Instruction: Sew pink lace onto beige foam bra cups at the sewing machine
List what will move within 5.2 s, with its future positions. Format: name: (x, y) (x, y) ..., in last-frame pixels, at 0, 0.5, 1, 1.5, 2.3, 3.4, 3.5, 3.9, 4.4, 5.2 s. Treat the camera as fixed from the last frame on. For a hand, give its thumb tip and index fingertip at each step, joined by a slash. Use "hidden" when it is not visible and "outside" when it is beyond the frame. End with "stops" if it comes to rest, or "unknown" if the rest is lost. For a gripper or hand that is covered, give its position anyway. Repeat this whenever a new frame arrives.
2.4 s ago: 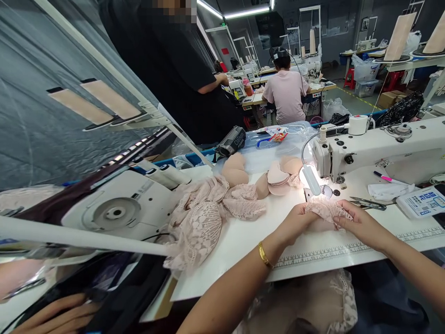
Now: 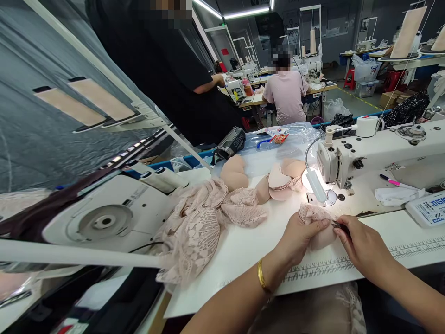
black thread snips: (340, 225) (345, 220) (381, 201) stops
pink lace piece with foam cup: (318, 224) (318, 224) (334, 232) (333, 207) (333, 207) (332, 204) (334, 203) (334, 203) (334, 202) (330, 209)
left hand: (334, 221)/(332, 210) (330, 218)/(326, 211) (330, 243)/(331, 246) (317, 208)/(317, 217) (320, 209)/(321, 220) (320, 206)/(321, 213) unknown
right hand: (339, 229)/(335, 224) (350, 221)/(349, 218) (339, 230)/(330, 231) (339, 200)/(337, 207) (344, 206)/(336, 210) (346, 202)/(340, 208) (346, 200)/(344, 205) (346, 199)/(347, 206) (346, 199)/(347, 206) (339, 196)/(334, 203)

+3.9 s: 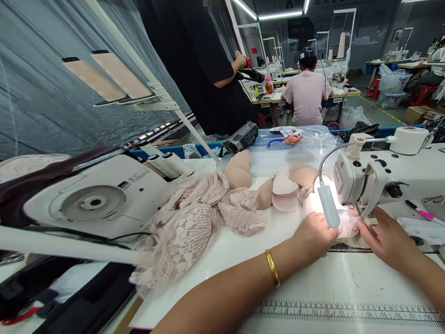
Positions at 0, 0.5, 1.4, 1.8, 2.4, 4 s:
pink lace piece with foam cup: (346, 225) (346, 225) (342, 236) (349, 249) (335, 268) (347, 231)
left hand: (335, 226)/(346, 223) (333, 226)/(334, 234) (337, 236)/(346, 237) (351, 249)/(344, 254) (343, 299)/(343, 255) (326, 229)/(326, 238)
right hand: (362, 224)/(362, 232) (363, 224)/(363, 233) (356, 221)/(348, 227) unknown

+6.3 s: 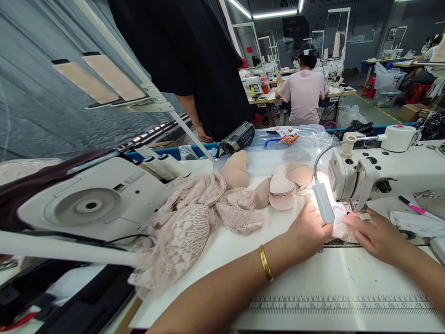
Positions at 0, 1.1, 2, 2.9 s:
pink lace piece with foam cup: (339, 225) (316, 192) (309, 174) (286, 208)
left hand: (327, 229)/(329, 233) (327, 218)/(327, 226) (326, 150)/(317, 154) (310, 230)/(311, 237)

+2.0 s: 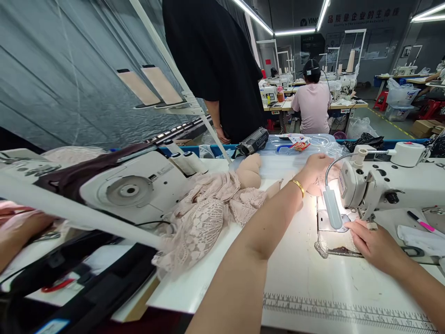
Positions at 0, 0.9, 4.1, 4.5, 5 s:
black thread snips: (413, 250) (413, 250) (394, 256) (354, 308) (349, 293)
pink lace piece with foam cup: (318, 181) (293, 211) hidden hidden hidden
pink lace piece: (199, 230) (199, 230) hidden (311, 256) (313, 270)
left hand: (336, 159)/(327, 162) (315, 235)/(316, 242) unknown
right hand: (355, 232)/(346, 231) (354, 231)/(346, 230) (403, 255)/(392, 251) (355, 298)/(355, 295) (358, 285)/(359, 292)

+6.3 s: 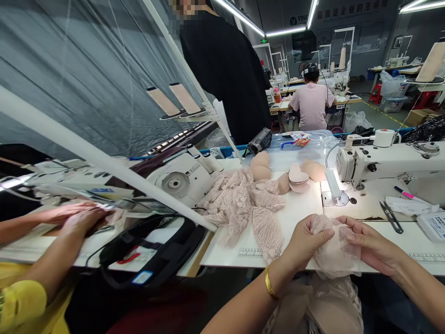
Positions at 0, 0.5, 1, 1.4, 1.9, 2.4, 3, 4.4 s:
pink lace piece: (334, 247) (326, 236) (326, 234) (326, 233) (327, 237) (371, 293) (314, 208) (303, 207)
beige foam bra cup: (283, 183) (281, 183) (284, 182) (264, 165) (327, 226) (325, 281) (329, 211) (337, 207)
left hand: (338, 232)/(327, 229) (292, 194)/(292, 188) (283, 187)/(283, 185) (272, 179)/(276, 180) (320, 217)/(318, 218) (341, 269)/(345, 247) (325, 229)/(324, 228) (333, 214)/(328, 219)
right hand: (345, 237)/(340, 232) (341, 212)/(343, 220) (341, 211)/(340, 218) (345, 208)/(337, 216) (340, 215)/(339, 220) (338, 242)/(333, 248) (338, 215)/(328, 214) (344, 215)/(342, 221)

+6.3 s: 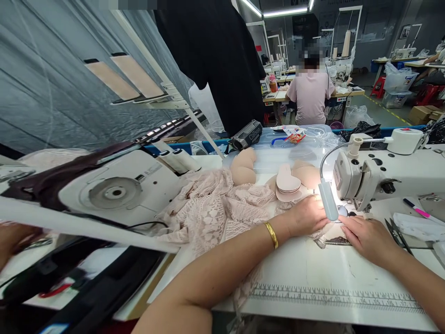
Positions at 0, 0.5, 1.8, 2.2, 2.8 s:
pink lace piece: (299, 215) (325, 231) (311, 268) (341, 297) (337, 279)
beige foam bra cup: (321, 213) (331, 228) (333, 279) (335, 235) (338, 235)
right hand: (345, 226)/(337, 222) (339, 229)/(334, 222) (351, 278)/(355, 235) (349, 247)/(341, 253) (348, 231)/(336, 233)

